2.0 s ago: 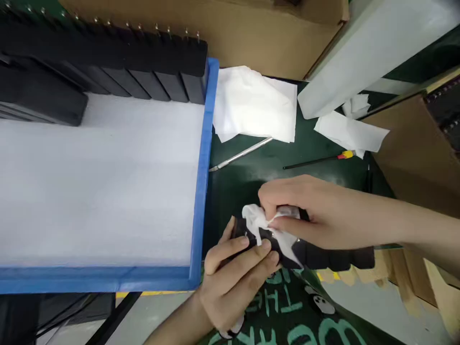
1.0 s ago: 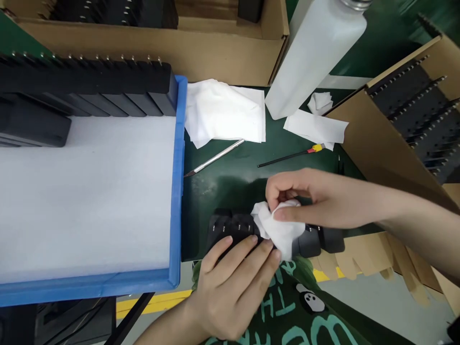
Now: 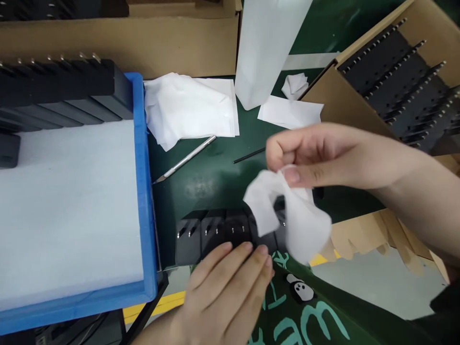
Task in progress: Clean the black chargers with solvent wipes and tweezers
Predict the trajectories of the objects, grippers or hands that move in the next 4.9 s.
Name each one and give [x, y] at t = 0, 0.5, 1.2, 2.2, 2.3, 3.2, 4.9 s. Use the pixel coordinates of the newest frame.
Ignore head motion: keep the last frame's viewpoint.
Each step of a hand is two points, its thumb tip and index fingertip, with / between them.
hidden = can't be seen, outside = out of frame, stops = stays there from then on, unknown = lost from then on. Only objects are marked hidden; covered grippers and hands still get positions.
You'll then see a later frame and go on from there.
crumpled white cleaning wipe: [291, 209] [257, 211] [350, 196] [379, 187] [340, 186] [317, 212] [374, 230]
left hand: [258, 272]/[267, 263] [268, 262]/[277, 250] [283, 270]/[289, 260] unknown
right hand: [266, 184]/[288, 186] [258, 214]/[268, 212] [330, 186]/[352, 196] [374, 164]/[378, 161] [351, 183]/[344, 178] [330, 202]/[308, 222] [343, 244]/[377, 244]

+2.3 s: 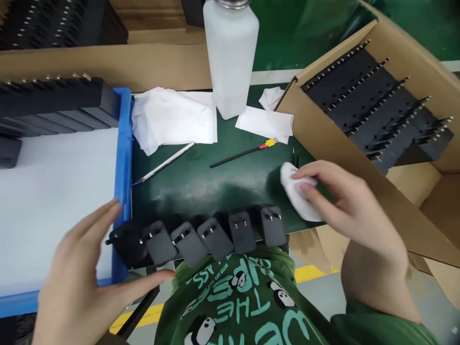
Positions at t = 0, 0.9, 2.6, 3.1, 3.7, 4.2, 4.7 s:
row of black chargers: [205, 238] [213, 234] [216, 232] [212, 232] [215, 233] [222, 231] [232, 223]
crumpled white cleaning wipe: [300, 191] [258, 214] [330, 230] [229, 230] [296, 157] [277, 173] [241, 223]
right hand: [309, 188]/[302, 183] [287, 206]/[262, 224] [306, 249]/[323, 247] [226, 263]/[206, 256] [316, 189]/[302, 163] [276, 188]/[268, 181] [230, 261]/[214, 238]

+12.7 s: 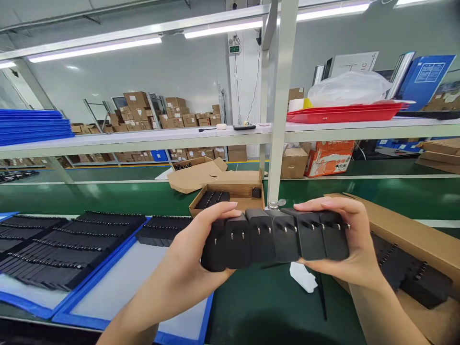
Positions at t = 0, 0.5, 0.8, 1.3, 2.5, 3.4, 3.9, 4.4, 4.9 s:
row of black chargers: [275, 238] [278, 243] [273, 238] [273, 235] [268, 307] [267, 312] stops
crumpled white cleaning wipe: [303, 277] [303, 277] [303, 277] [303, 277] [303, 277] [305, 258] [292, 221] [288, 213] [286, 213]
solvent bottle with metal cap: [278, 214] [278, 214] [278, 214] [278, 214] [278, 214] [269, 217] [280, 202] [267, 199] [265, 195]
left hand: [228, 251]/[233, 205] [234, 258]/[235, 217] [238, 254]/[233, 202] [234, 254]/[226, 195] [245, 323]/[242, 272] [273, 229]/[269, 209] [279, 213]/[277, 204] [273, 206]/[273, 197] [272, 204]/[272, 195]
right hand: [296, 253]/[321, 207] [304, 255]/[336, 216] [303, 245]/[330, 205] [300, 244]/[326, 201] outside/[292, 288] [299, 247]/[300, 250] [293, 208]/[290, 208] [290, 200]/[286, 200] [288, 201]/[285, 200]

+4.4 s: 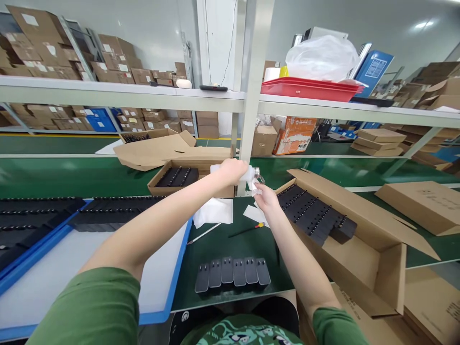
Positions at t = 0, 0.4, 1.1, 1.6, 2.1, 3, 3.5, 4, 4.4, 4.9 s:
crumpled white cleaning wipe: [256, 188] [254, 188] [252, 187] [252, 186] [252, 186] [251, 185] [251, 185] [252, 185] [260, 185] [262, 195]
solvent bottle with metal cap: [237, 173] [235, 170] [235, 168] [235, 166] [232, 166] [230, 164] [229, 160] [231, 166] [234, 183] [238, 188]

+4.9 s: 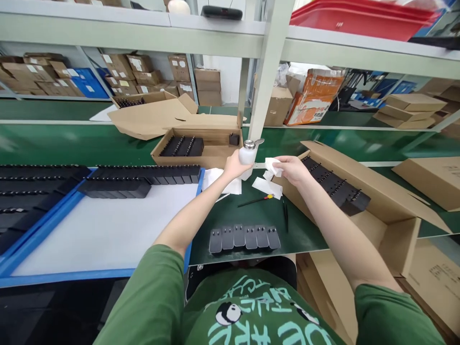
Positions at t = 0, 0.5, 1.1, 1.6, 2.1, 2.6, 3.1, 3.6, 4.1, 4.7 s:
crumpled white cleaning wipe: [272, 167] [261, 187] [218, 226] [224, 215] [221, 221] [223, 218] [234, 219] [227, 218] [232, 195] [294, 216]
left hand: [251, 161]/[246, 154] [250, 169]/[240, 153] [235, 242]/[207, 221] [232, 240]/[209, 220] [233, 241]/[210, 220] [233, 241]/[208, 219] [238, 248]/[219, 210] [238, 248]/[217, 211] [237, 248]/[213, 210] [231, 247]/[229, 215]
right hand: [272, 155]/[270, 158] [258, 186]/[258, 184] [221, 221]/[214, 235] [228, 214]/[222, 228] [223, 219]/[220, 230] [224, 215]/[222, 228] [232, 220]/[227, 229] [226, 223]/[229, 220] [226, 199]/[228, 199] [294, 224]/[292, 203]

